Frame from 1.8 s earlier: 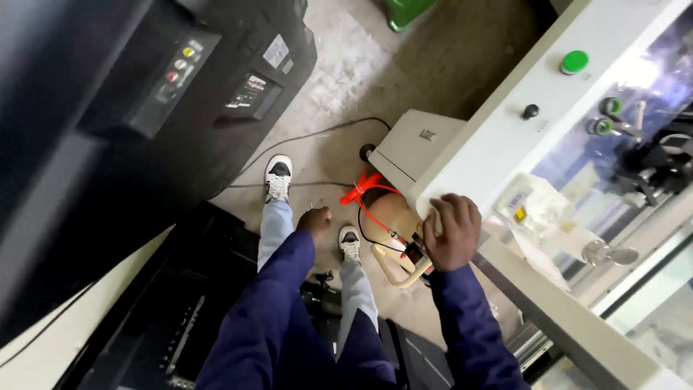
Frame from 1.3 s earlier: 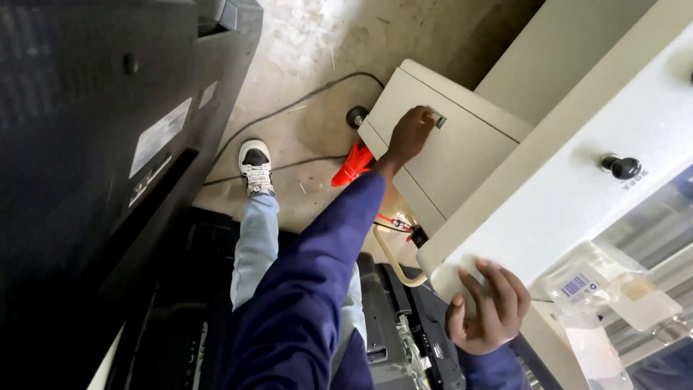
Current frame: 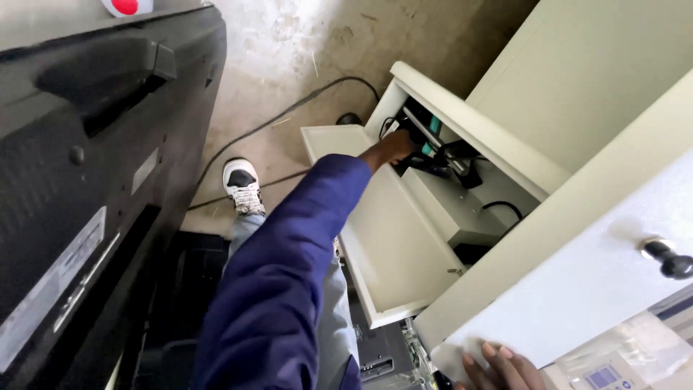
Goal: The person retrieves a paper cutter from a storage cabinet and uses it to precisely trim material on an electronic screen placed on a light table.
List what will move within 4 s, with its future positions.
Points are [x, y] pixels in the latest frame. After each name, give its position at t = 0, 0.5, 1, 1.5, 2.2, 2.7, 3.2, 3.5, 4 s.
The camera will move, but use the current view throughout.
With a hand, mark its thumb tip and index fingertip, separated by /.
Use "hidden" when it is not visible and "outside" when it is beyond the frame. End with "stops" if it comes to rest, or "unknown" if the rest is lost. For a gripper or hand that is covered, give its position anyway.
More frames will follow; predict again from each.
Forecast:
cream paper cutter with teal handle: [431, 165] [447, 162] [444, 168] [408, 168] [316, 136] [394, 57] [459, 55] [452, 56] [442, 51]
white metal cabinet door: [379, 227] [379, 227] [379, 227] [379, 227] [379, 227] [434, 189] [442, 177] [445, 182] [440, 178]
left hand: [409, 145]/[409, 148] [430, 153]/[435, 151] [425, 165]/[427, 165] [383, 152]/[383, 155] [302, 181]/[304, 170] [372, 114]/[375, 99] [419, 102]/[424, 85] [419, 103]/[424, 86] [411, 101]/[412, 81]
right hand: [460, 382]/[458, 364] [467, 359]/[459, 361] [462, 377]/[470, 351] [472, 377]/[474, 350] [475, 380]/[477, 351] [474, 379]/[473, 352] [469, 381]/[469, 352] [468, 386]/[471, 356] [478, 389]/[476, 358]

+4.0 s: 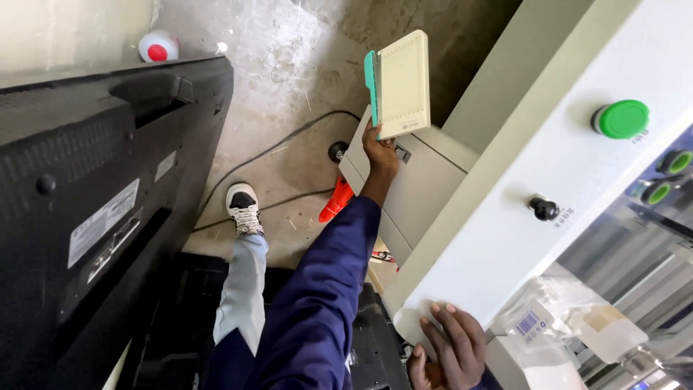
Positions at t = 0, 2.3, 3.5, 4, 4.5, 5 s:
cream paper cutter with teal handle: [400, 86] hidden outside outside outside outside

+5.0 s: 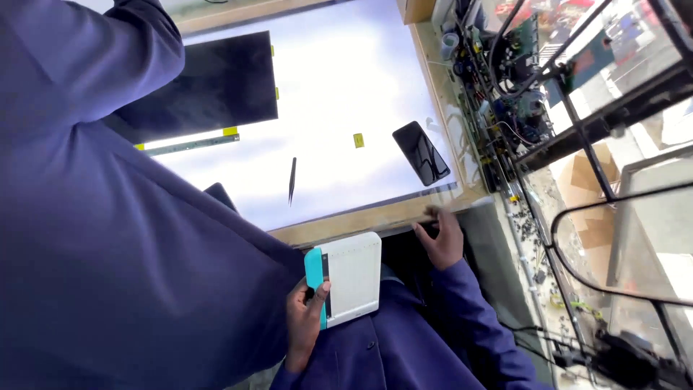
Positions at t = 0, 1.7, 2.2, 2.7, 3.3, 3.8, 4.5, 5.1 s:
cream paper cutter with teal handle: [345, 280] hidden hidden [317, 134] [343, 125] [350, 110] [312, 85] [302, 105]
small clear tape reel: [441, 203] outside outside outside hidden hidden hidden hidden
right hand: [415, 225]/[427, 210] outside outside outside [370, 100]/[363, 113] [389, 86]/[377, 108] [362, 137]/[350, 141] [355, 148]/[362, 140]

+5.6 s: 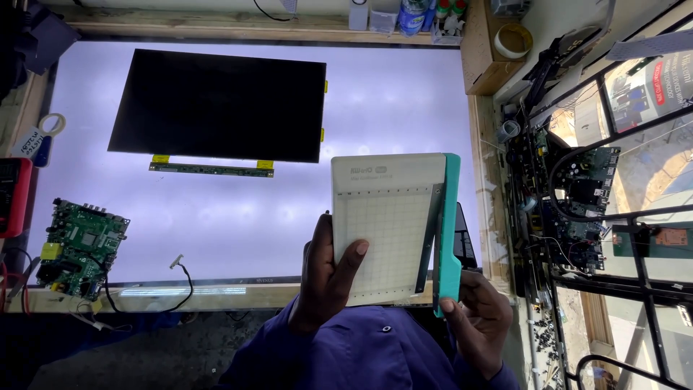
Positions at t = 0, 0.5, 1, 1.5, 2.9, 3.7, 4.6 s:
cream paper cutter with teal handle: [393, 230] [399, 225] [404, 233] [406, 231] [438, 230] [352, 191] [374, 205]
small amber flex film piece: [394, 207] [394, 207] [394, 207] [394, 207] [394, 207] [394, 207] [396, 224]
left hand: [365, 243]/[359, 223] [370, 241]/[361, 227] [376, 239]/[375, 216] [384, 247]/[376, 232] [425, 280]/[411, 271] [339, 183]/[338, 188] [365, 220]/[367, 219]
right hand: [442, 297]/[444, 277] [470, 304]/[464, 279] [447, 300]/[451, 284] [489, 305]/[477, 282] [464, 214]/[471, 184] [393, 220]/[401, 195] [391, 233]/[404, 220]

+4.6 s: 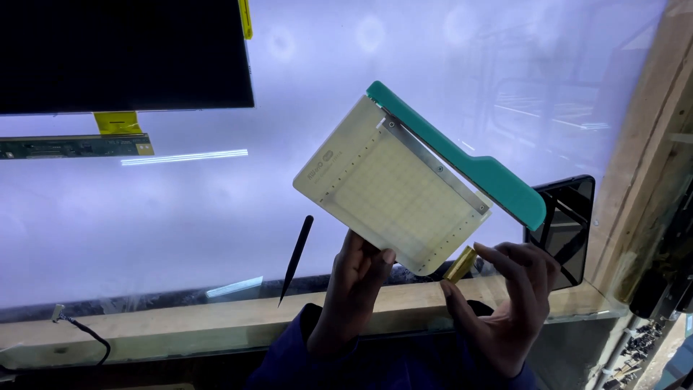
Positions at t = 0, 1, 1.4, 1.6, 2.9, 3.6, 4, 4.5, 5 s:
cream paper cutter with teal handle: [406, 182] [421, 194] [417, 189] [412, 184] stops
small amber flex film piece: [460, 264] [473, 259] [422, 213] [421, 212] [416, 167] [415, 181] [418, 185] [420, 185] [417, 177]
left hand: [391, 253]/[392, 229] [368, 226]/[341, 179] [364, 228]/[340, 185] [402, 249]/[403, 232] [409, 220]/[404, 172] [410, 204]/[388, 176] [415, 209]/[412, 184] [400, 207]/[398, 188] [405, 195]/[391, 182]
right hand: [446, 274]/[478, 249] [458, 266]/[484, 238] [431, 258]/[464, 222] [415, 267]/[435, 221] [417, 230]/[427, 177] [429, 213]/[453, 184] [427, 216]/[440, 181] [433, 227]/[439, 200] [413, 251]/[422, 216]

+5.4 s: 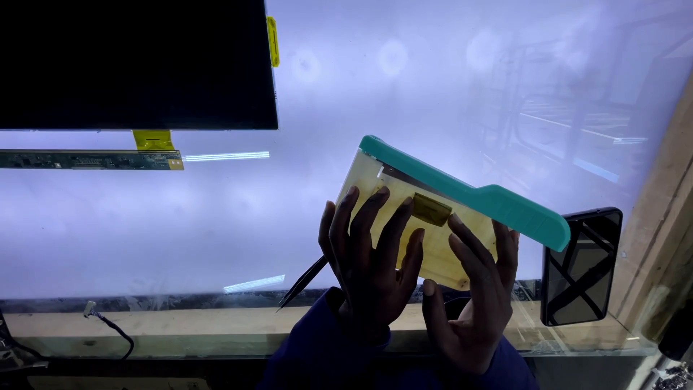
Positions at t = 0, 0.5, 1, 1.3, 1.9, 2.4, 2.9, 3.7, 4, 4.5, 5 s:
cream paper cutter with teal handle: [430, 211] [430, 211] [433, 213] [425, 226] [403, 234] [405, 233] [405, 231] [404, 231] [401, 232] stops
small amber flex film piece: [431, 209] [409, 219] [402, 205] [402, 215] [430, 228] [432, 224] [430, 224] [428, 223] [422, 223] [428, 227] [423, 233]
left hand: [418, 226]/[408, 203] [414, 223]/[398, 214] [396, 229]/[366, 199] [385, 223]/[387, 199] [412, 243]/[427, 219] [417, 238]/[429, 218] [420, 239]/[428, 224] [423, 240]/[426, 224] [429, 249]/[408, 211] [421, 233]/[408, 235] [417, 242]/[419, 251]
right hand: [432, 278]/[453, 239] [417, 302]/[432, 259] [491, 253]/[547, 208] [472, 310]/[508, 280] [491, 329]/[527, 280] [499, 329]/[532, 285] [503, 325]/[534, 286] [503, 321]/[533, 286] [501, 321]/[531, 284] stops

